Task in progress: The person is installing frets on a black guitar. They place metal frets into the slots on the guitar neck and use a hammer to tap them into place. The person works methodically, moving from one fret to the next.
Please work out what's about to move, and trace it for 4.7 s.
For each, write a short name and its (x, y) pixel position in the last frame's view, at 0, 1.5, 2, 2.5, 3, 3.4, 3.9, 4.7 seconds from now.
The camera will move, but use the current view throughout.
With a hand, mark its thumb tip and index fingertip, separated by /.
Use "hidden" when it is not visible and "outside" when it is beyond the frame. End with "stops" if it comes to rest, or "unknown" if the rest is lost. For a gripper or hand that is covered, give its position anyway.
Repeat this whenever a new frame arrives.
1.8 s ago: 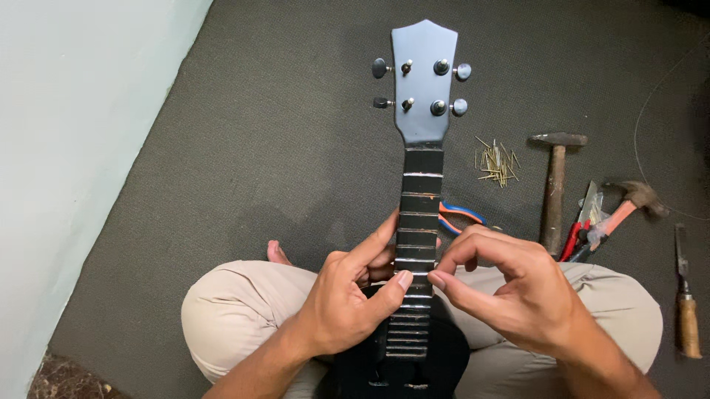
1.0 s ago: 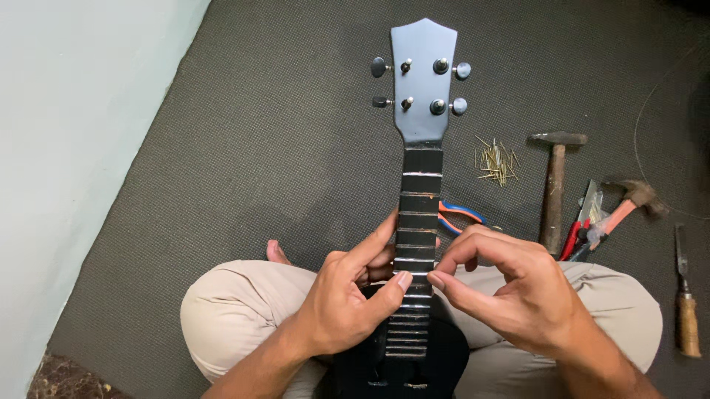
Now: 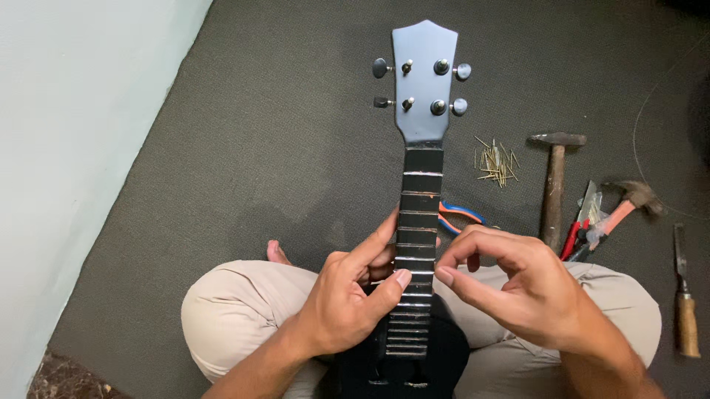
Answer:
wooden-handled hammer: (556, 175) (556, 175) (556, 175) (556, 175) (556, 175) (556, 175) (556, 175) (587, 170)
thin metal fret: (418, 273) (417, 273) (417, 273) (413, 273) (415, 274) (415, 271) (420, 269) (413, 252)
left hand: (406, 277)/(402, 205) (408, 278)/(404, 204) (410, 279)/(403, 204) (394, 272)/(407, 207) (398, 273)/(405, 207) (409, 276)/(407, 208) (415, 271)/(425, 232) (409, 253)/(411, 221)
right hand: (442, 274)/(446, 278) (429, 278)/(441, 275) (430, 280)/(441, 276) (428, 278)/(442, 275) (429, 279)/(443, 275) (427, 277)/(441, 274) (588, 191)/(583, 182) (577, 184)/(597, 184)

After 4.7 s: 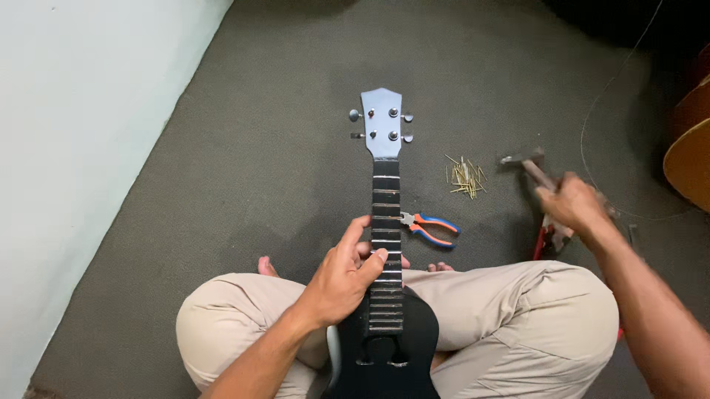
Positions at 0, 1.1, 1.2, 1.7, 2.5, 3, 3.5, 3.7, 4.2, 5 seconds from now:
wooden-handled hammer: (543, 180) (483, 259) (479, 239) (450, 232) (447, 238) (445, 237) stops
thin metal fret: (390, 252) (394, 266) stops
left hand: (386, 252)/(388, 226) (385, 265)/(400, 223) (385, 266)/(400, 232) (381, 265)/(398, 231) (383, 265)/(400, 232) (383, 266)/(400, 232) (382, 263)/(399, 236) (379, 263)/(399, 236) (378, 264)/(398, 232) (378, 264)/(398, 228)
right hand: (536, 192)/(553, 192) (441, 286)/(445, 280) (430, 272)/(442, 284) (405, 265)/(419, 265) (406, 267)/(419, 272) (405, 267)/(416, 271) (404, 265)/(417, 269) (403, 266)/(413, 268) (400, 265)/(414, 269) (402, 265)/(411, 264)

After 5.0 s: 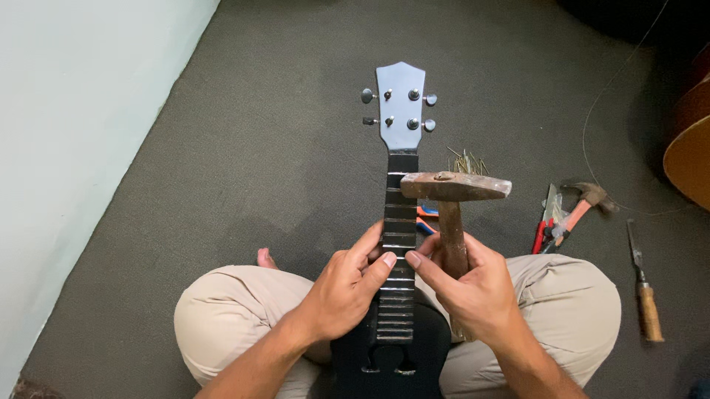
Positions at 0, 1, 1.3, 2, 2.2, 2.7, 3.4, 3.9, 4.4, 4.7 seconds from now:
wooden-handled hammer: (450, 225) (454, 227) (454, 228) (454, 228) (452, 227) (462, 225) (478, 303) (477, 302) (489, 293) (510, 275)
right hand: (411, 256)/(420, 255) (416, 259)/(423, 262) (415, 259)/(421, 261) (413, 259)/(422, 262) (414, 258)/(422, 261) (422, 258)/(430, 259) (459, 315)/(490, 324) (467, 318)/(482, 319) (466, 307)/(497, 319) (486, 290)/(492, 303)

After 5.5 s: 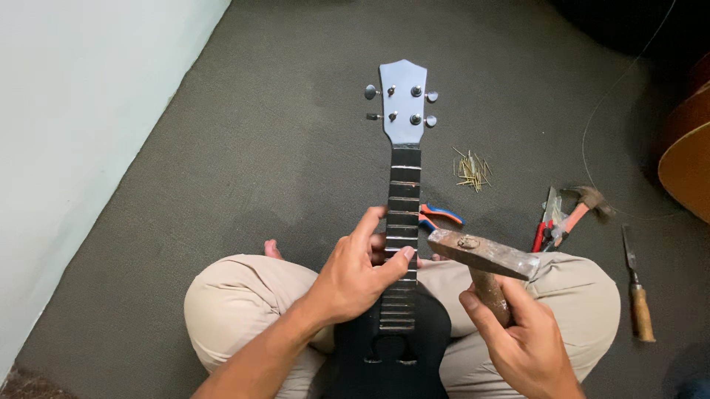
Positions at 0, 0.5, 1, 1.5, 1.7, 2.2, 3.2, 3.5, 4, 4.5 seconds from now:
black ukulele: (402, 237) (403, 236) (406, 234) (407, 237) (410, 239) (409, 236) (400, 250) (380, 259) stops
wooden-handled hammer: (485, 283) (468, 281) (475, 273) (484, 298) (477, 296) (481, 289) (509, 278) (518, 284) (488, 295) (469, 295)
left hand: (411, 253)/(402, 219) (413, 255)/(405, 223) (413, 257)/(409, 221) (411, 261)/(394, 268) (413, 262)/(398, 271) (412, 262)/(398, 266) (381, 283)/(413, 263) (366, 299)/(403, 250) (381, 291)/(391, 260) (370, 286)/(395, 262)
right hand: (467, 300)/(472, 300) (461, 298)/(476, 305) (461, 291)/(473, 288) (469, 307)/(491, 322) (461, 303)/(472, 295) (475, 297)/(473, 277) (468, 312)/(482, 311) (481, 313)/(488, 321) (483, 321)/(471, 342) (471, 319)/(455, 341)

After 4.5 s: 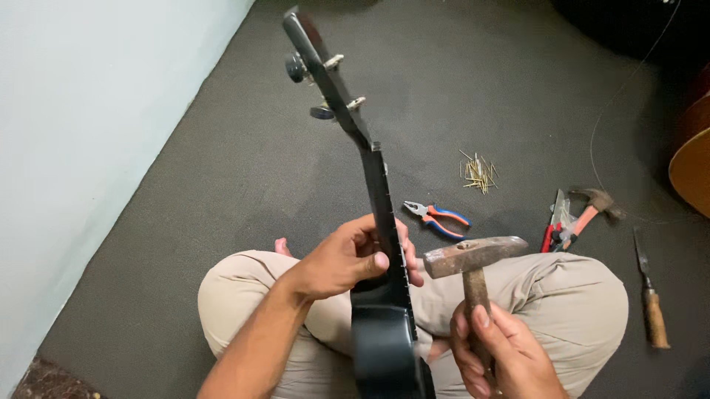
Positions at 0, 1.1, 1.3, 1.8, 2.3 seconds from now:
right hand: (476, 312)/(460, 335) (461, 312)/(453, 341) (463, 313)/(452, 341) (463, 310)/(454, 342) (468, 314)/(464, 349)

